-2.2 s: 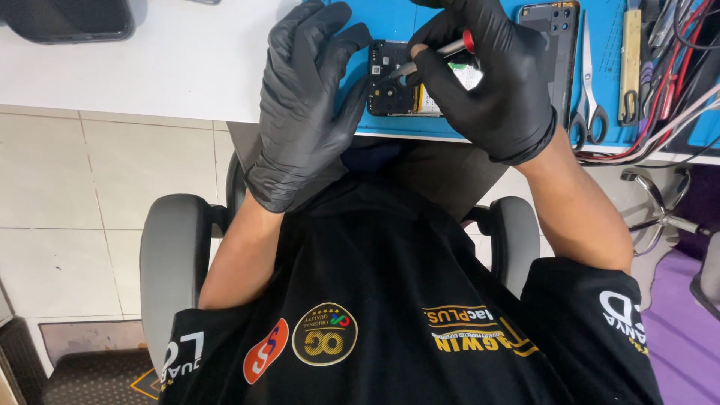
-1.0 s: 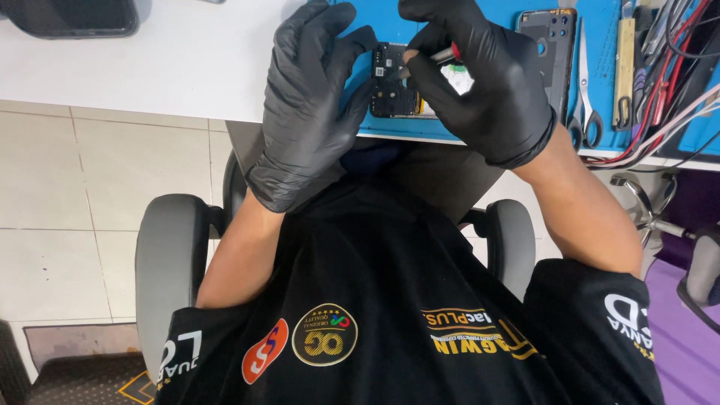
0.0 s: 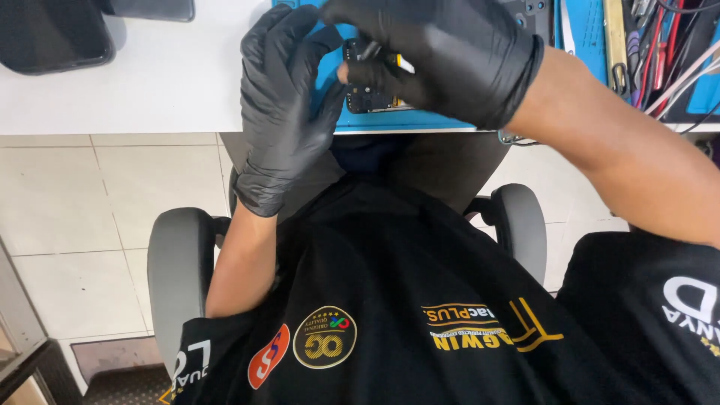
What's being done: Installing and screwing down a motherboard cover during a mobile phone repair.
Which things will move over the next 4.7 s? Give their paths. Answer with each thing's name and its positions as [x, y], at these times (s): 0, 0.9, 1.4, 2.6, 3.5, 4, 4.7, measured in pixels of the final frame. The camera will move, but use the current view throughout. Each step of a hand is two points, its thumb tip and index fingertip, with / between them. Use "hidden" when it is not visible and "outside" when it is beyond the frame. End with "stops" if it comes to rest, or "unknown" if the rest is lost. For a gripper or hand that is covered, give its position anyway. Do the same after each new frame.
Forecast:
precision screwdriver with red cap: [369, 52] [554, 68] [649, 76] [599, 91] [609, 94] [610, 95] [642, 101]
left hand: [344, 71]/[334, 32] [345, 71]/[325, 16] [357, 57]/[341, 18] [529, 59]/[552, 32] [529, 60]/[549, 36] [528, 63]/[546, 41] [519, 78]/[548, 46]
right hand: [341, 68]/[328, 28] [374, 69]/[314, 26] [654, 55]/outside [614, 74]/[651, 58] [628, 84]/[665, 69] [629, 85]/[666, 72] [660, 87]/[694, 80]

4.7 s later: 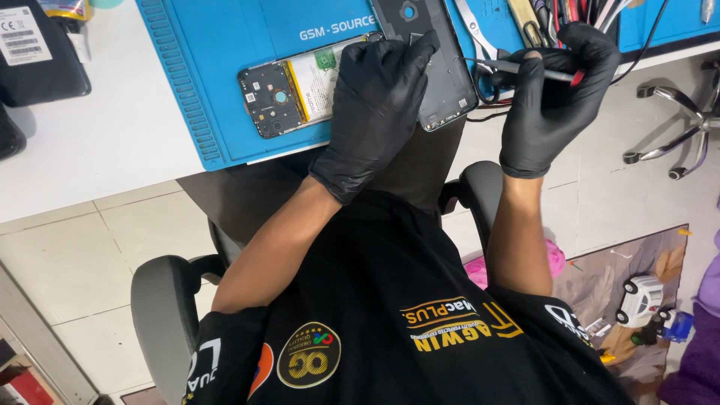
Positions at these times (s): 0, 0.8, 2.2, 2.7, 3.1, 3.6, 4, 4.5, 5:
precision screwdriver with red cap: [525, 70] [339, 117] [296, 109] [299, 108] [302, 115] [265, 115] [234, 97] [246, 93] hidden
left hand: [418, 70]/[430, 35] [249, 143]/[218, 122] [21, 75]/outside unknown
right hand: [539, 52]/[565, 38] [345, 106]/[361, 90] [306, 99]/[319, 87] [305, 100]/[322, 85] [308, 109]/[325, 94] [273, 100]/[256, 95] [236, 101]/[212, 73] [237, 90]/[222, 68] [239, 119]/[187, 99]

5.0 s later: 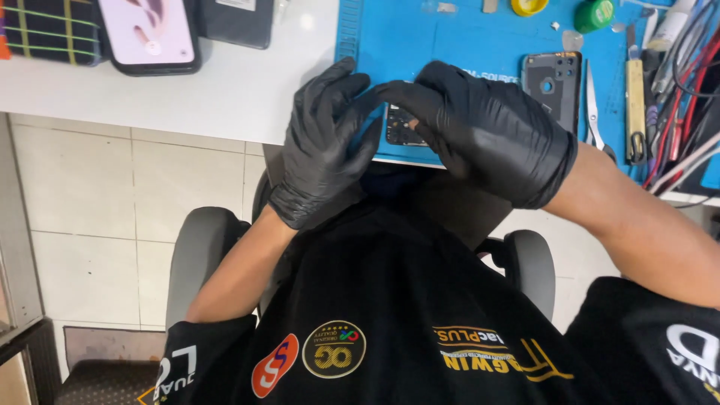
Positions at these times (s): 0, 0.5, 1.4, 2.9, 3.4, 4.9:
precision screwdriver with red cap: hidden hidden [650, 156] [472, 138] [469, 137] [461, 142]
left hand: [376, 112]/[375, 88] [390, 126]/[380, 97] [405, 120]/[399, 97] [403, 145]/[392, 84] [405, 143]/[387, 81] [407, 143]/[384, 70]
right hand: [417, 120]/[391, 89] [416, 110]/[391, 74] [673, 150]/outside [480, 126]/[507, 100] [477, 127]/[502, 100] [471, 133]/[493, 109]

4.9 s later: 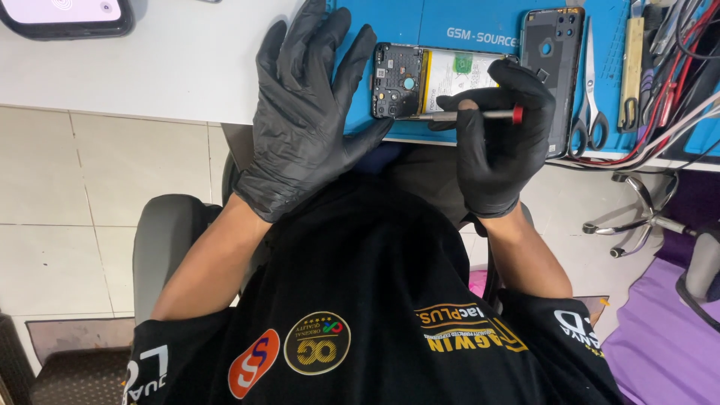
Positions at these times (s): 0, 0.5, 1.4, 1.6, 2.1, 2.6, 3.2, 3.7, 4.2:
precision screwdriver with red cap: [459, 116] [469, 126] [486, 144] [627, 150] [616, 152] [464, 119] [452, 118] hidden hidden
left hand: [394, 115]/[366, 27] [392, 120]/[367, 32] [395, 121]/[377, 39] [398, 121]/[381, 35] [399, 121]/[378, 37] [390, 125]/[373, 34] [389, 122]/[371, 34] [397, 133]/[370, 38] [392, 129]/[370, 40]
right hand: [469, 105]/[498, 77] [432, 118]/[410, 70] [508, 158]/[474, 129] [649, 141]/outside [631, 139]/[695, 125] [479, 116]/[529, 81] [464, 115]/[504, 82] [419, 135]/[389, 108] [394, 111]/[389, 95]

